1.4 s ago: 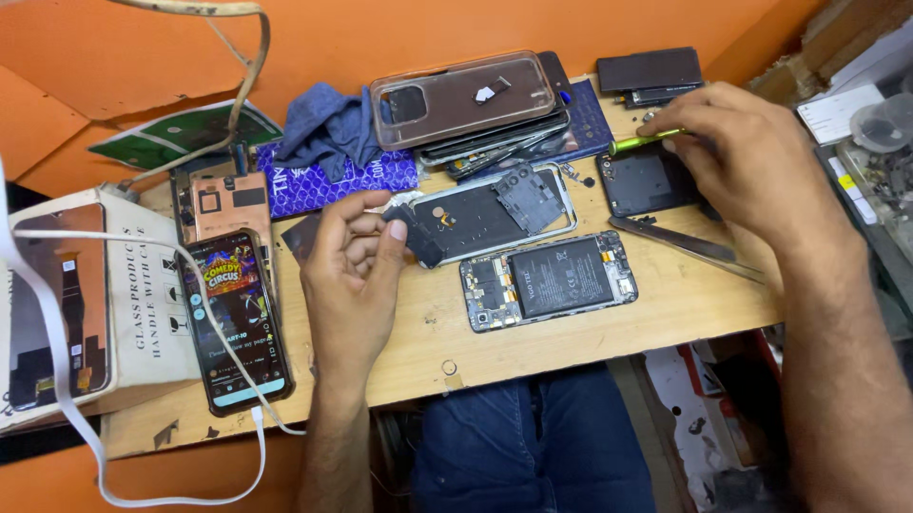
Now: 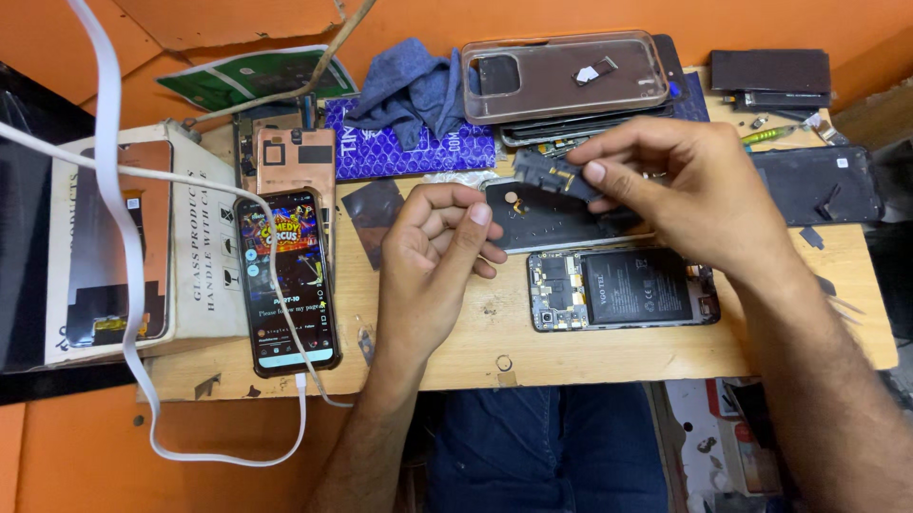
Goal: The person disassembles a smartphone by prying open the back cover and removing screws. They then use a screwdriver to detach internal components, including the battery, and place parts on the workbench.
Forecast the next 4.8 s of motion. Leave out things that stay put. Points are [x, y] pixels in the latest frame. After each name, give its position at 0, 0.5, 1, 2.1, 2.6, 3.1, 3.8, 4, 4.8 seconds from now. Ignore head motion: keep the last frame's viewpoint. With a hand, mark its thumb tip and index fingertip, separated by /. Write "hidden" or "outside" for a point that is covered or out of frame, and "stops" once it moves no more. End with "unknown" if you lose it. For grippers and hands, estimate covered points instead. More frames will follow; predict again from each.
left hand: [484, 213]/[481, 202] [493, 215]/[486, 207] [520, 242]/[514, 233] [497, 279]/[547, 282] [527, 291]/[550, 278] [505, 254]/[567, 276] [453, 233]/[556, 285] [450, 230]/[558, 285] [466, 250]/[561, 290]
right hand: [591, 176]/[577, 158] [602, 155]/[593, 147] [693, 289]/[693, 272] [653, 319]/[661, 300] stops

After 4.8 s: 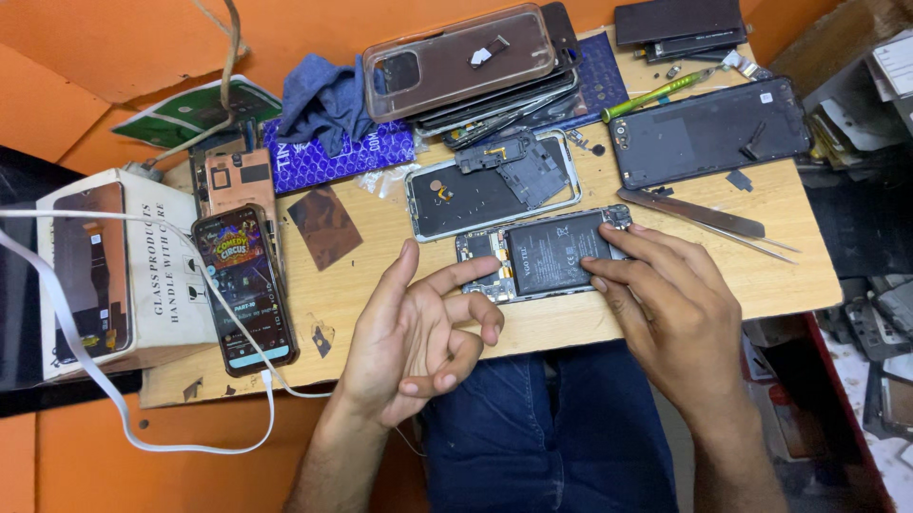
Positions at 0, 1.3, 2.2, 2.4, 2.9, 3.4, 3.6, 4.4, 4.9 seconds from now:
left hand: [401, 240]/[502, 264] [405, 239]/[501, 279] [563, 346]/[504, 273] [573, 346]/[514, 274] [552, 325]/[484, 253] [567, 320]/[513, 251] [576, 321]/[517, 256] [563, 319]/[509, 246] [478, 280]/[461, 223]
right hand: [597, 283]/[595, 260] [596, 285]/[593, 260] [598, 282]/[595, 261] [600, 281]/[597, 260] [598, 278]/[596, 259] [597, 279]/[595, 260] [599, 280]/[596, 259] [593, 278]/[589, 256] [493, 272]/[500, 238]

